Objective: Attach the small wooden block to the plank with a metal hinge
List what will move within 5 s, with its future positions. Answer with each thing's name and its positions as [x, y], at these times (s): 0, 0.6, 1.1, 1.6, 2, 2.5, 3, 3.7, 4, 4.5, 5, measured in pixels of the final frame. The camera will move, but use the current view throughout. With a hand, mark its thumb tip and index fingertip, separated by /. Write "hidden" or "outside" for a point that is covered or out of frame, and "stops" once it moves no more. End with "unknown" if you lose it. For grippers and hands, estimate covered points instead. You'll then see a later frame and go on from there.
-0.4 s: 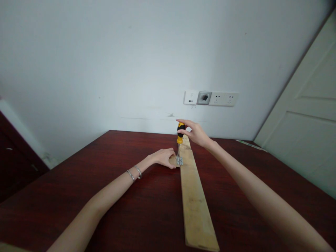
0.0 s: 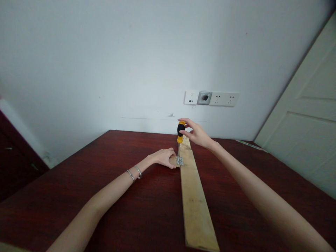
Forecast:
right hand: [182, 132]/[177, 121] [182, 132]/[177, 120] [183, 131]/[178, 120] [180, 131]/[181, 121] [183, 130]/[183, 122] [180, 132]/[180, 122] [180, 134]/[179, 124] [180, 136]/[180, 124] [181, 136]/[178, 124] [181, 138]/[178, 122] [178, 138]/[179, 124]

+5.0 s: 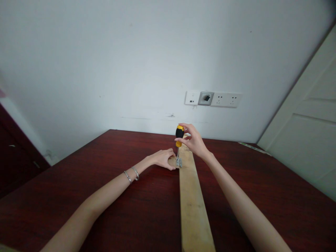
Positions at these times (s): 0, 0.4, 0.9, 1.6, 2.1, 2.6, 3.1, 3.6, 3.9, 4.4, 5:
right hand: [177, 139]/[178, 125] [178, 138]/[179, 125] [178, 138]/[179, 125] [183, 134]/[185, 119] [186, 135]/[189, 118] [181, 138]/[183, 120] [180, 139]/[181, 122] [180, 139]/[181, 122] [180, 139]/[181, 122] [180, 139]/[181, 124] [183, 138]/[180, 124]

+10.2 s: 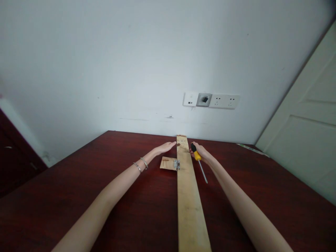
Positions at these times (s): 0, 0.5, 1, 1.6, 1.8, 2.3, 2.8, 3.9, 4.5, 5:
yellow and black screwdriver: [198, 158] [200, 157] [198, 154] [204, 148] [205, 148] [203, 149] [207, 147] [192, 129] [185, 132] [183, 134]
wooden plank with hinged block: [188, 188] [187, 187] [187, 185] [185, 182] [185, 180] [186, 182] stops
right hand: [193, 143]/[191, 149] [195, 142]/[192, 147] [196, 138]/[192, 143] [203, 130]/[197, 134] [203, 129]/[197, 134] [201, 132]/[195, 136] [205, 131]/[200, 136] [190, 127]/[194, 113] [183, 131]/[186, 117] [181, 133]/[185, 118]

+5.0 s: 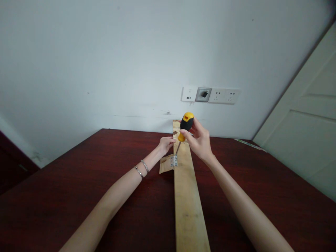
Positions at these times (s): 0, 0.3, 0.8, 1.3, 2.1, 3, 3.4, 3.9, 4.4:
yellow and black screwdriver: [183, 133] [183, 134] [183, 135] [182, 135] [182, 136] [181, 138] [181, 139] [180, 139] [179, 140]
right hand: [181, 132]/[184, 115] [182, 132]/[183, 116] [180, 131]/[185, 112] [181, 132]/[185, 115] [180, 132]/[185, 118] [180, 132]/[180, 120] [178, 133]/[181, 122] [181, 132]/[179, 119] [182, 132]/[178, 122]

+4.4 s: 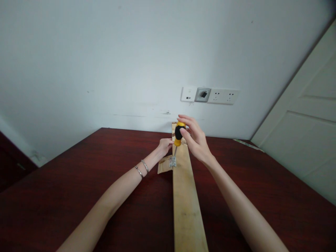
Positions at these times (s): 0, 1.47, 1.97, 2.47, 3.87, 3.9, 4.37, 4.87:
left hand: [178, 143]/[177, 139] [176, 142]/[176, 141] [176, 142]/[176, 139] [176, 142]/[176, 139] [175, 143]/[175, 139] [176, 143]/[175, 139] [176, 142]/[176, 138] [172, 135]/[174, 135]
right hand: [181, 131]/[177, 121] [180, 138]/[176, 120] [179, 139]/[178, 121] [180, 140]/[177, 122] [178, 137]/[182, 117] [178, 137]/[182, 117] [180, 136]/[183, 116] [179, 135]/[180, 121]

